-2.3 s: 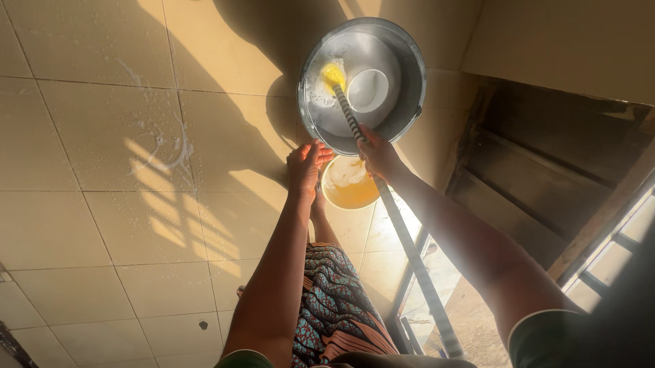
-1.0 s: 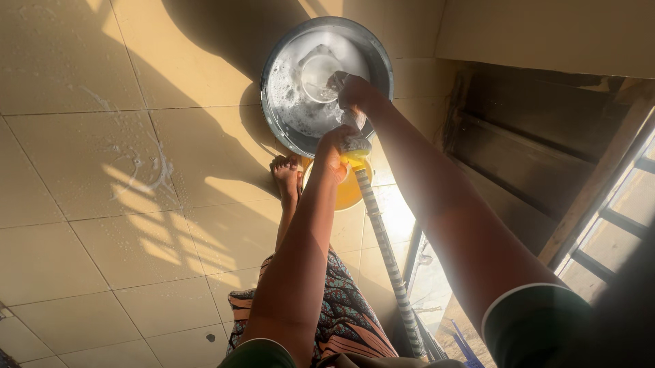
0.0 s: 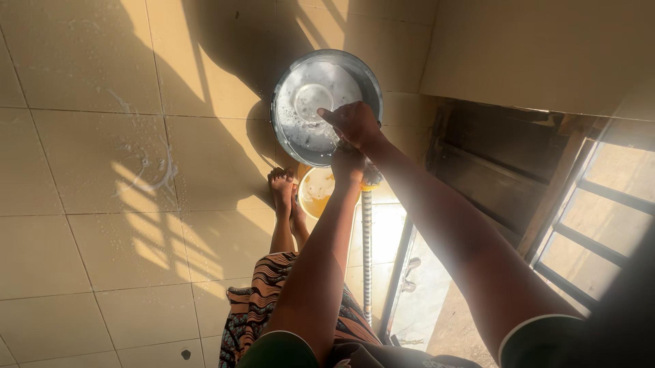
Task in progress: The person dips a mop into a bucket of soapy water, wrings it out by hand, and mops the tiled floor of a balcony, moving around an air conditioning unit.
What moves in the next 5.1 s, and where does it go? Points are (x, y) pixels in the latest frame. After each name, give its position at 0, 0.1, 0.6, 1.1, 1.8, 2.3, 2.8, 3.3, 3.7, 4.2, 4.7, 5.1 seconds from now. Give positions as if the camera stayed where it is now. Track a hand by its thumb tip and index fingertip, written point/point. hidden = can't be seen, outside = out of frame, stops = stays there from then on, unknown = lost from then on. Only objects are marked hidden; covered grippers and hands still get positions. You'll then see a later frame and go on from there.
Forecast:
string mop with yellow head and long wooden handle: (366, 204) (364, 203) (356, 209) (368, 221) (220, 191) (113, 241) outside outside outside outside outside outside
left hand: (363, 144)/(359, 141) (356, 138)/(353, 138) (351, 139)/(345, 140) (356, 148)/(355, 146) (28, 112)/(82, 97) (155, 205)/(138, 200) outside (1, 331)/outside outside outside outside outside
right hand: (322, 114)/(342, 135) (322, 107)/(340, 126) (325, 109)/(333, 120) (359, 128)/(367, 105) (304, 271)/(293, 253) (175, 307)/(139, 277) outside outside outside outside outside outside

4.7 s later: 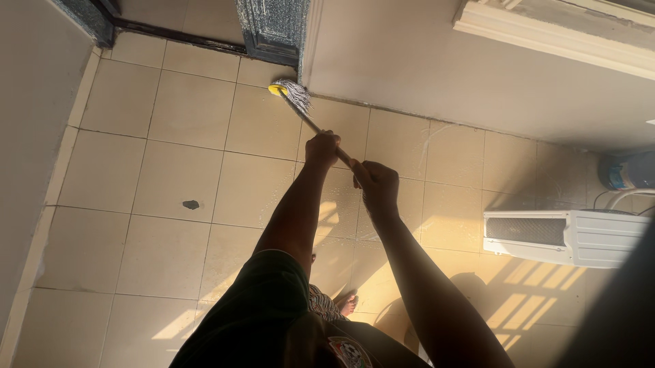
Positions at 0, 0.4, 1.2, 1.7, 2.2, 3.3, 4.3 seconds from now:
string mop with yellow head and long wooden handle: (319, 133) (307, 145) (322, 142) (333, 153) (358, 182) (368, 283) (394, 295)
left hand: (335, 150)/(335, 148) (347, 166)/(333, 165) (352, 141)/(347, 139) (373, 166)/(356, 169) (403, 192)/(384, 198) (404, 256)/(397, 258) (415, 264)/(401, 271)
right hand: (354, 164)/(357, 184) (355, 185)/(358, 200) (388, 153)/(385, 166) (406, 174)/(400, 196) (464, 198)/(459, 225) (464, 357)/outside outside

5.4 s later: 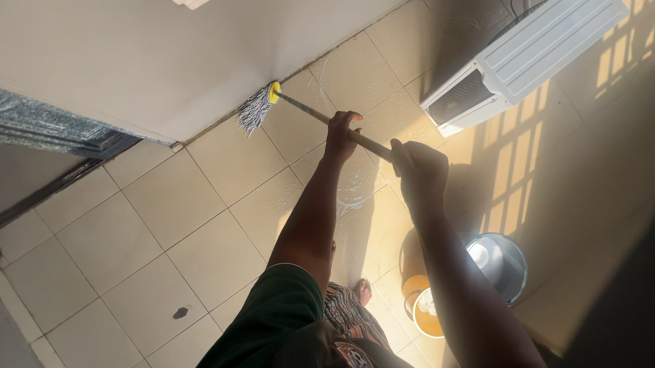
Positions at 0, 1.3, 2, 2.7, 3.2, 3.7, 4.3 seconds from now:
string mop with yellow head and long wooden handle: (330, 122) (419, 144) (442, 171) (486, 185) (406, 208) (436, 251) (379, 317)
left hand: (360, 131)/(360, 119) (445, 161)/(424, 163) (453, 197)/(439, 192) (499, 221)/(482, 207) (431, 225)/(417, 222) (466, 244)/(455, 241) (394, 274)/(389, 270)
right hand: (394, 144)/(398, 168) (537, 168)/(538, 197) (580, 226)/(567, 248) (555, 238)/(546, 260) (573, 260)/(574, 295) (534, 323)/(547, 362) outside

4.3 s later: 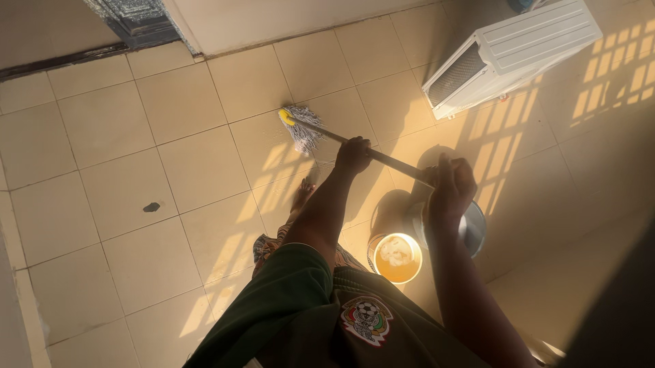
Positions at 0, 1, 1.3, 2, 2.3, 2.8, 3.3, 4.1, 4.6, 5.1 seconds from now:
string mop with yellow head and long wooden handle: (353, 145) (329, 204) (317, 216) (433, 163) (464, 143) (441, 159) (336, 124) (391, 46) (371, 43) (370, 77)
left hand: (371, 152)/(367, 149) (369, 204)/(362, 201) (351, 214)/(347, 211) (445, 179)/(449, 163) (487, 163)/(472, 162) (438, 173)/(435, 174) (348, 125)/(343, 137) (403, 91)/(398, 87) (385, 87)/(383, 88) (381, 115)/(375, 116)
right hand: (445, 156)/(442, 172) (429, 205)/(435, 231) (431, 219)/(435, 247) (521, 192)/(515, 202) (550, 159)/(553, 163) (605, 117)/(586, 120) (424, 69)/(424, 72) (420, 71)/(421, 68) (450, 26)/(452, 21) (458, 77)/(454, 71)

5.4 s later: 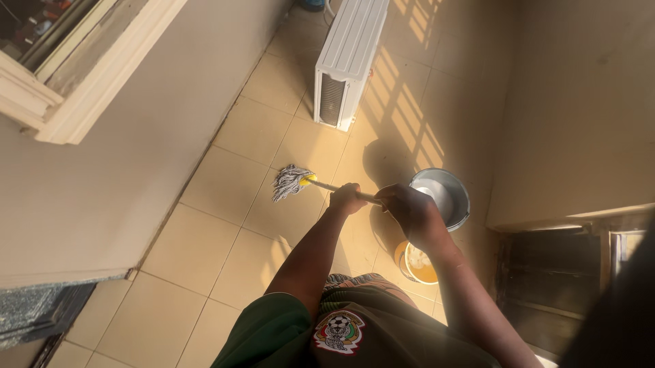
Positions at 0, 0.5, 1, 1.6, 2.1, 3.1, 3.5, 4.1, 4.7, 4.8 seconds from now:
string mop with yellow head and long wooden handle: (340, 190) (332, 176) (337, 115) (338, 15) outside outside outside outside outside outside
left hand: (367, 203)/(357, 197) (354, 171)/(348, 169) (352, 129)/(342, 134) (340, 32)/(330, 42) outside outside outside outside outside outside
right hand: (389, 202)/(383, 196) (364, 178)/(353, 177) (373, 114)/(368, 111) outside outside outside outside outside outside outside

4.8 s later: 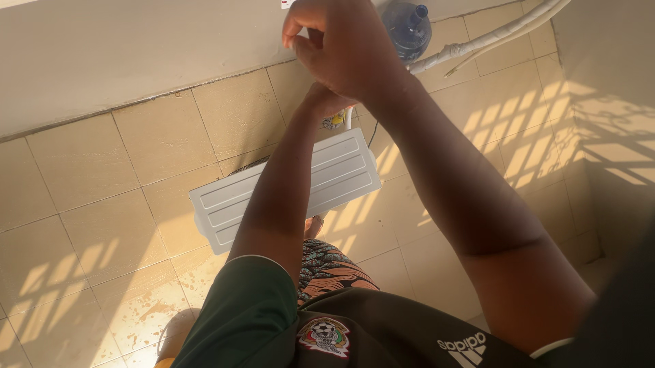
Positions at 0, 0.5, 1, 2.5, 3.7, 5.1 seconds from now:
string mop with yellow head and long wooden handle: (334, 117) (253, 105) (81, 206) outside outside (212, 356)
left hand: (363, 99)/(360, 88) (274, 118)/(265, 120) (145, 180)/(143, 175) outside outside outside
right hand: (292, 35)/(291, 40) (279, 28)/(280, 34) outside outside outside outside

